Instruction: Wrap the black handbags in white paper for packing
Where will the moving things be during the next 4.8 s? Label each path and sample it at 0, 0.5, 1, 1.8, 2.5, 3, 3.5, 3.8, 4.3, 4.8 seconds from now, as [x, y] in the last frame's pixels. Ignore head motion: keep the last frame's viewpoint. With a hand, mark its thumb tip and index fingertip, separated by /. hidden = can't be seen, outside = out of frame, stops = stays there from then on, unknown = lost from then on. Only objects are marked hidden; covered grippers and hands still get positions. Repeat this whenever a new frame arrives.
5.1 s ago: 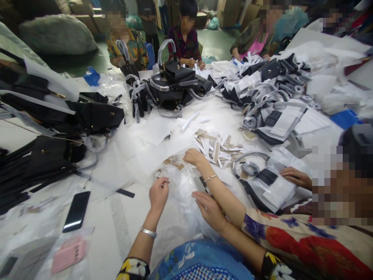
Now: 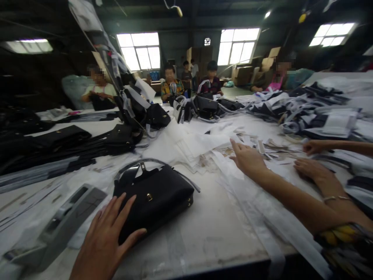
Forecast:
black handbag with gold clasp: [150, 201] [161, 205] [181, 236] [177, 237] [178, 237] [179, 236] [177, 234] [178, 232] [177, 237] [179, 231]
thin white wrapping sheet: hidden hidden hidden hidden [197, 141] [168, 190] [176, 229] [177, 228] [179, 223] [182, 223]
left hand: [142, 226]/[133, 197] [139, 232]/[127, 206] [177, 270]/[192, 234] [172, 265]/[192, 249] unknown
right hand: [228, 156]/[228, 142] [198, 202]/[196, 182] [216, 259]/[195, 228] [185, 240]/[180, 237] [212, 142]/[206, 140] [192, 195]/[180, 183] [196, 266]/[173, 249] [193, 264]/[170, 249] [191, 269]/[172, 243] [193, 238]/[181, 236]

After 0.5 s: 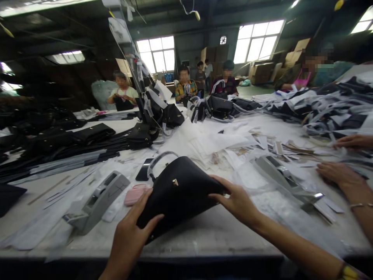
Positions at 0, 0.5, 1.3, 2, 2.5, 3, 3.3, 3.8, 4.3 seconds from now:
black handbag with gold clasp: [178, 193] [195, 222] [191, 225] [192, 225] [192, 224] [190, 222] [191, 221] [192, 223] [192, 220]
thin white wrapping sheet: hidden hidden hidden [210, 141] [184, 181] [189, 218] [190, 217] [193, 213] [195, 213]
left hand: [160, 213]/[151, 190] [190, 251]/[206, 221] [185, 249]/[205, 236] unknown
right hand: [212, 195]/[209, 177] [228, 247]/[208, 216] [198, 228]/[193, 225] [226, 142]/[220, 140] [206, 186]/[196, 176] [208, 251]/[187, 233] [205, 250]/[184, 233] [203, 253]/[186, 228] [205, 227]/[194, 224]

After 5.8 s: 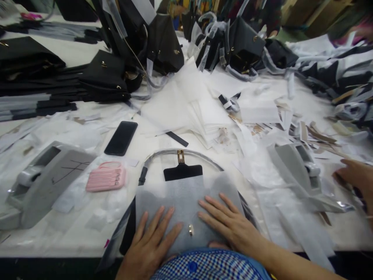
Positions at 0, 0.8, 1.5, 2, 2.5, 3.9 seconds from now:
black handbag with gold clasp: [188, 218] [182, 204] [186, 211] [186, 220] [186, 220] [186, 230]
thin white wrapping sheet: [188, 212] [184, 207] [189, 212] [193, 223] [190, 222] [185, 227]
left hand: [178, 253]/[181, 226] [173, 213]/[173, 204] [177, 209]/[183, 200] [186, 246]/[189, 209] [187, 244]/[190, 209] [188, 263]/[199, 249]
right hand: [210, 245]/[198, 216] [206, 201]/[199, 197] [202, 191]/[184, 181] [197, 192]/[185, 179] [197, 210]/[189, 189] [195, 228]/[185, 225]

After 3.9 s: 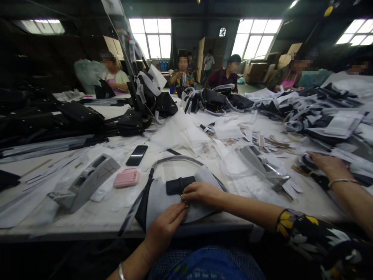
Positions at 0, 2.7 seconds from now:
right hand: [188, 201]/[181, 201] [200, 150]/[197, 137]

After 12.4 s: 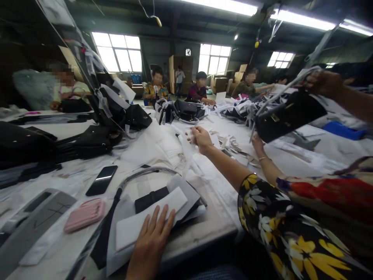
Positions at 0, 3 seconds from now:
long white paper band: [203, 162] [242, 234]
right hand: [190, 126]/[190, 129] [270, 170]/[262, 171]

